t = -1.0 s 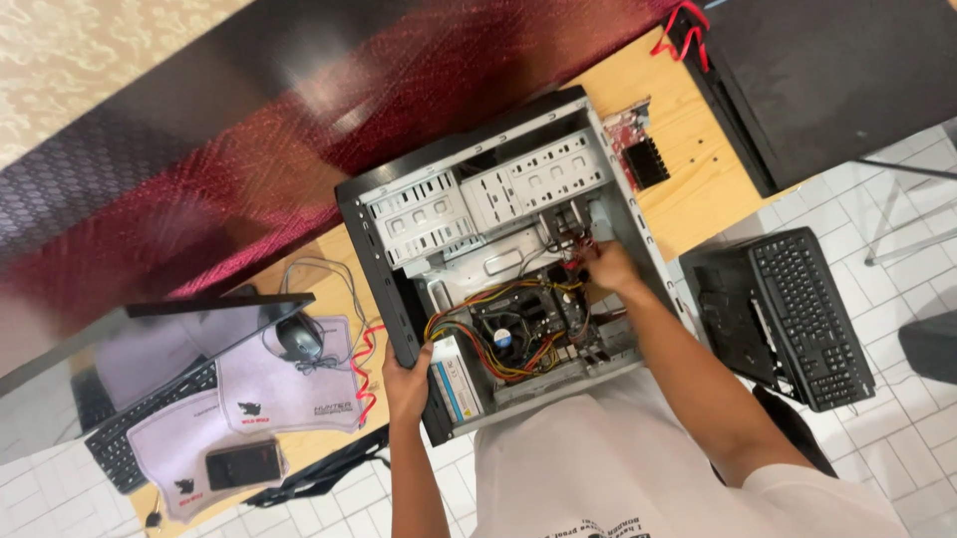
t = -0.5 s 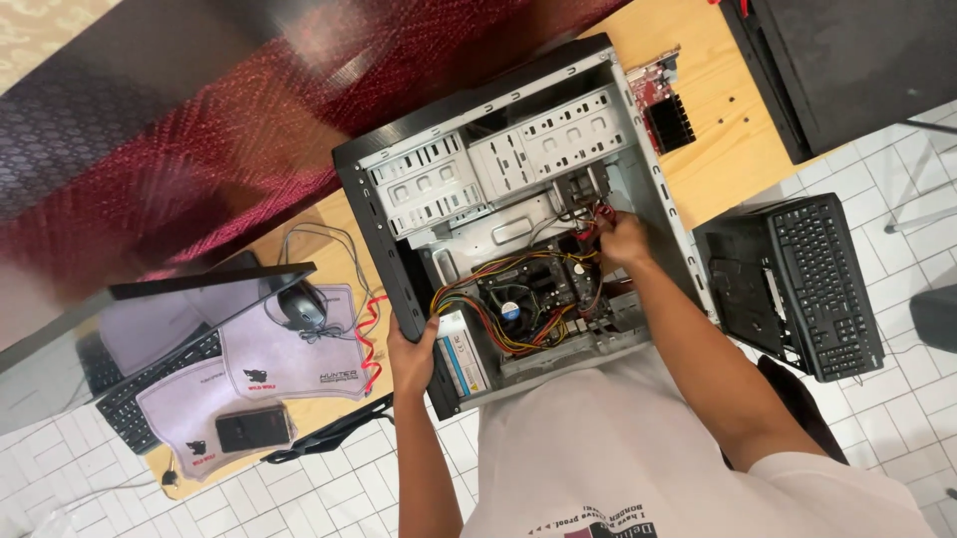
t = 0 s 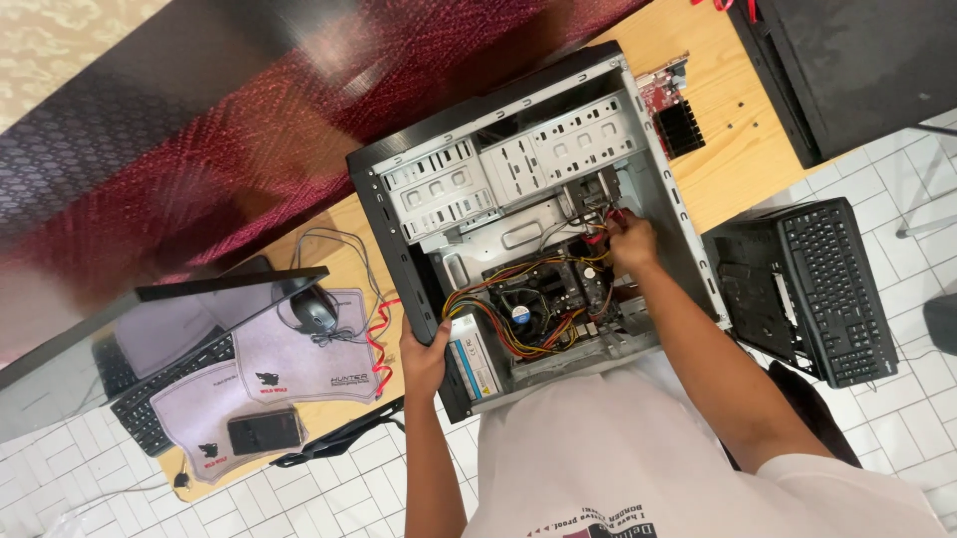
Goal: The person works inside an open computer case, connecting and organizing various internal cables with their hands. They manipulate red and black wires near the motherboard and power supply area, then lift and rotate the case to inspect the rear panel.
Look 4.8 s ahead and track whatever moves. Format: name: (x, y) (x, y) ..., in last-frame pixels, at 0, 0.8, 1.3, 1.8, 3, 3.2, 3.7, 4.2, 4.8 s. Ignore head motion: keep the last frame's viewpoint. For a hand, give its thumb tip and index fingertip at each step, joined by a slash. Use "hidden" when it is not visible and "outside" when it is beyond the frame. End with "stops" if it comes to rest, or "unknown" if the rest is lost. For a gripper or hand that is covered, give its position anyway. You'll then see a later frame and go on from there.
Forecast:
open computer case: (535, 239) (533, 237) (529, 240) (546, 241) (565, 195) (550, 192) (527, 163) (492, 155) (492, 143)
red and black power wires: (604, 230) (647, 234) stops
left hand: (444, 322)/(416, 297) (430, 365)/(445, 357) (455, 391)/(480, 393) (436, 418)/(469, 439) (432, 387)/(335, 320) (428, 360)/(358, 316) (382, 344)/(302, 288) (313, 300)/(269, 234) (312, 306)/(251, 234)
right hand: (608, 219)/(609, 228) (749, 233)/(722, 239) (699, 271)/(687, 280) (725, 292)/(729, 291) (805, 134)/(800, 139) (802, 108)/(794, 98) (789, 70)/(763, 98) (776, 13)/(784, 84) (703, 130)/(689, 171)

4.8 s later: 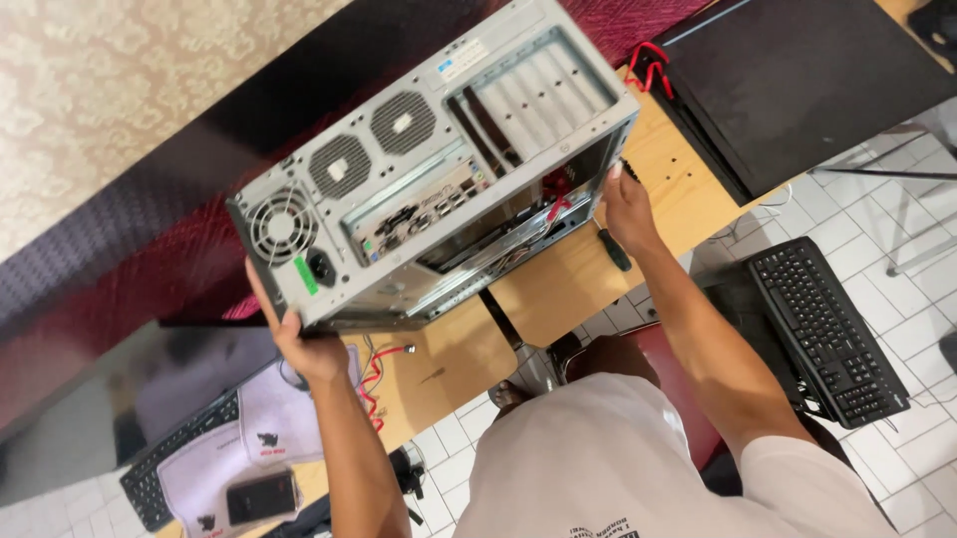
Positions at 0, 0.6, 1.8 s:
open computer case: (434, 182) (420, 200) (443, 196)
left hand: (291, 309)/(249, 258) (266, 337)/(271, 303) (285, 330)/(301, 306)
right hand: (612, 168)/(612, 202) (630, 104)/(632, 111) (662, 77)/(664, 86)

